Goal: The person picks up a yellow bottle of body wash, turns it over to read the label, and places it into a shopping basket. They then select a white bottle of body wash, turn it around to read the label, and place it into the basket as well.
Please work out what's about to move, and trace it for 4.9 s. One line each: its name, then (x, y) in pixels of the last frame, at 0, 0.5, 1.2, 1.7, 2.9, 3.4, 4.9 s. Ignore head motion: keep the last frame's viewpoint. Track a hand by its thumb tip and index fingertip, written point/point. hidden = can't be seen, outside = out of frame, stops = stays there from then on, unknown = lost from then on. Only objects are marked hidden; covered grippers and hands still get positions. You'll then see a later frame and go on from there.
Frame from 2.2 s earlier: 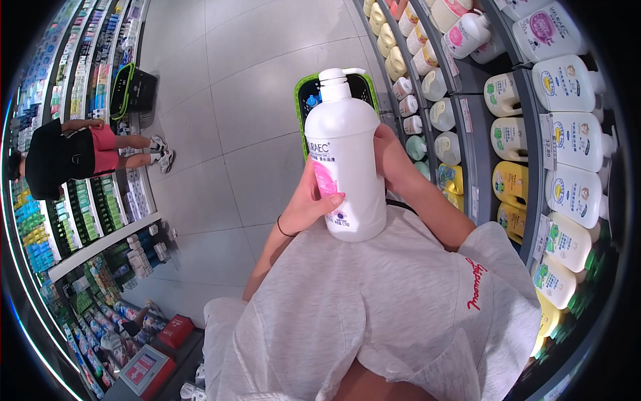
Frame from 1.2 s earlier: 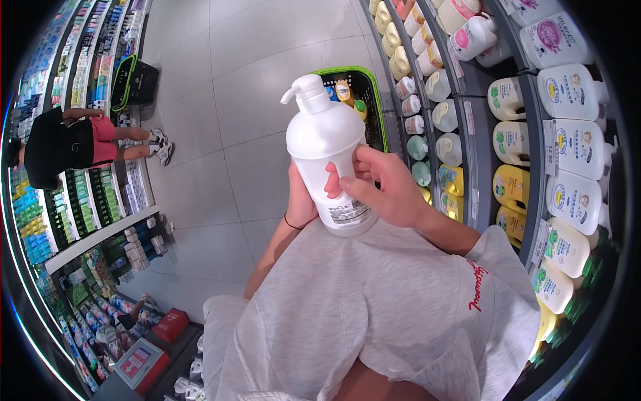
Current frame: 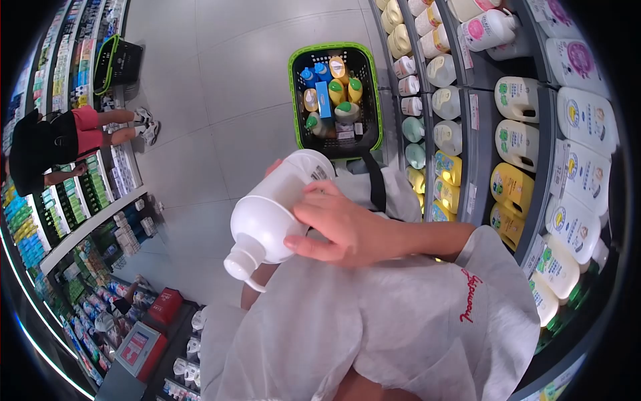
white pump bottle with pink label: (280, 206) (319, 131) (325, 122) (329, 122) (333, 113) stops
white pump bottle with pink label: (488, 29) hidden hidden hidden hidden hidden (501, 26)
left hand: (276, 162)/(306, 154) (320, 128)/(329, 131) (325, 119)/(333, 124) (330, 120)/(329, 126) (323, 123)/(324, 132) (281, 154)/(284, 157) (285, 152)/(287, 152)
right hand: (293, 247)/(308, 237) (340, 140)/(341, 147) (336, 119)/(339, 128) (340, 120)/(341, 130) (346, 124)/(350, 130) (390, 160)/(385, 164) (488, 39)/(510, 44)

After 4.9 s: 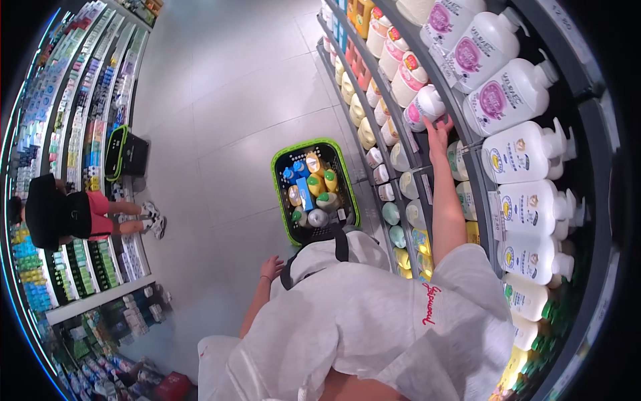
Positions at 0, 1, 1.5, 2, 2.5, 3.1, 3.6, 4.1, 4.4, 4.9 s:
white pump bottle with pink label: (425, 107) (424, 107) (424, 108) (420, 119) (351, 204) (283, 244) (273, 208) (270, 206) (265, 208) (274, 213)
left hand: (275, 255)/(277, 254) (282, 257)/(284, 258) (281, 257)/(282, 255) (281, 253)/(281, 249) (285, 219)/(288, 214) (268, 241)/(278, 230) (255, 189)/(281, 183) (251, 195)/(278, 176) (239, 198)/(270, 182) (249, 204)/(279, 186)
right hand: (423, 120)/(445, 112) (419, 111)/(430, 102) (417, 114)/(424, 106) (410, 130)/(424, 115) (353, 243)/(353, 198) (294, 268)/(277, 234) (280, 191)/(279, 183) (275, 179)/(275, 182) (275, 191)/(283, 187) unknown

